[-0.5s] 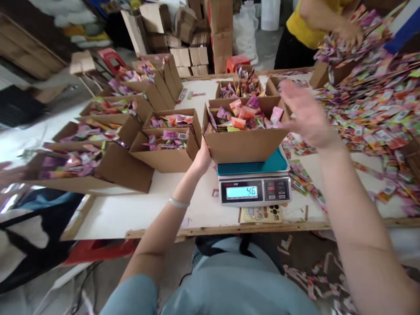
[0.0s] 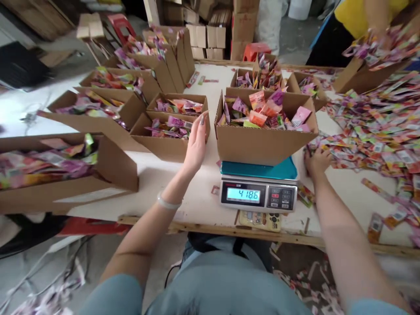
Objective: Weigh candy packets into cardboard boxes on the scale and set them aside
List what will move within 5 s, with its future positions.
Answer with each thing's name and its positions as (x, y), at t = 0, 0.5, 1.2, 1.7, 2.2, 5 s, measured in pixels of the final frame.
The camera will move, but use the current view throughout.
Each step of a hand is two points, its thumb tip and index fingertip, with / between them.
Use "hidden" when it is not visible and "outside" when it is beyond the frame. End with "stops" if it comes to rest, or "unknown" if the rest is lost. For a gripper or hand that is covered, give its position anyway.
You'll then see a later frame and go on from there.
open cardboard box of candy: (307, 89) (307, 89) (307, 89) hidden hidden (317, 109)
left hand: (203, 120)/(209, 112) (200, 110)/(208, 97) (211, 106)/(213, 88) (219, 101)/(219, 84) (214, 101)/(216, 82) unknown
right hand: (306, 153)/(315, 150) (330, 164)/(326, 161) (327, 110)/(334, 99) unknown

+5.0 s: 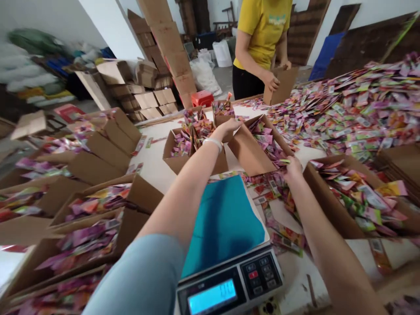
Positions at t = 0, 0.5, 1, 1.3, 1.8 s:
open cardboard box of candy: (261, 146) (245, 172) (203, 243) stops

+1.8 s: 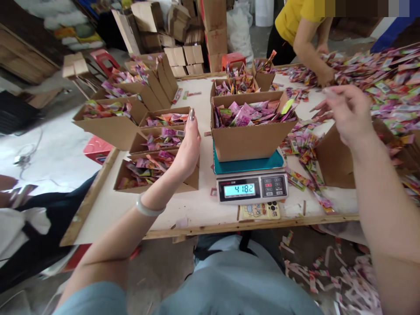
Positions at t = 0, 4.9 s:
left hand: (192, 116)/(196, 104) (198, 133)/(205, 127)
right hand: (320, 100)/(318, 94) (264, 94)/(262, 84)

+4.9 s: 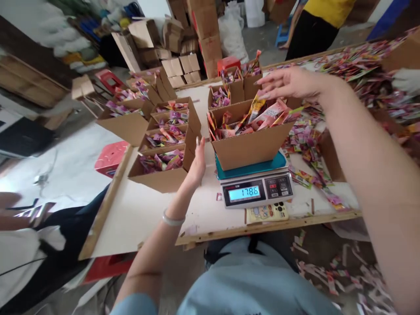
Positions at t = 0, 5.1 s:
left hand: (199, 142)/(206, 134) (174, 183)/(131, 179)
right hand: (260, 98)/(257, 88) (350, 144)/(364, 145)

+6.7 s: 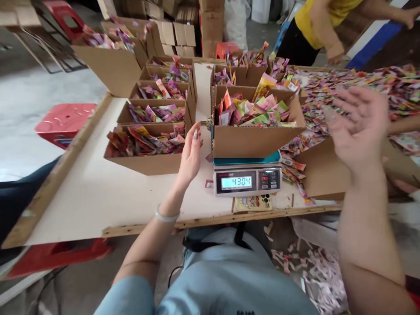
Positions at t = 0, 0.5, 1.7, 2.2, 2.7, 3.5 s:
bunch of pink, yellow and green candy packets: hidden (257, 93) (279, 58) (310, 51) (341, 44) outside
left hand: (193, 135)/(199, 122) (231, 139)/(212, 96) (223, 142)/(200, 86) (223, 143)/(200, 86) (231, 142)/(211, 90) (212, 166)/(184, 126)
right hand: (323, 116)/(343, 90) (243, 126)/(249, 113) (284, 53)/(290, 53) unknown

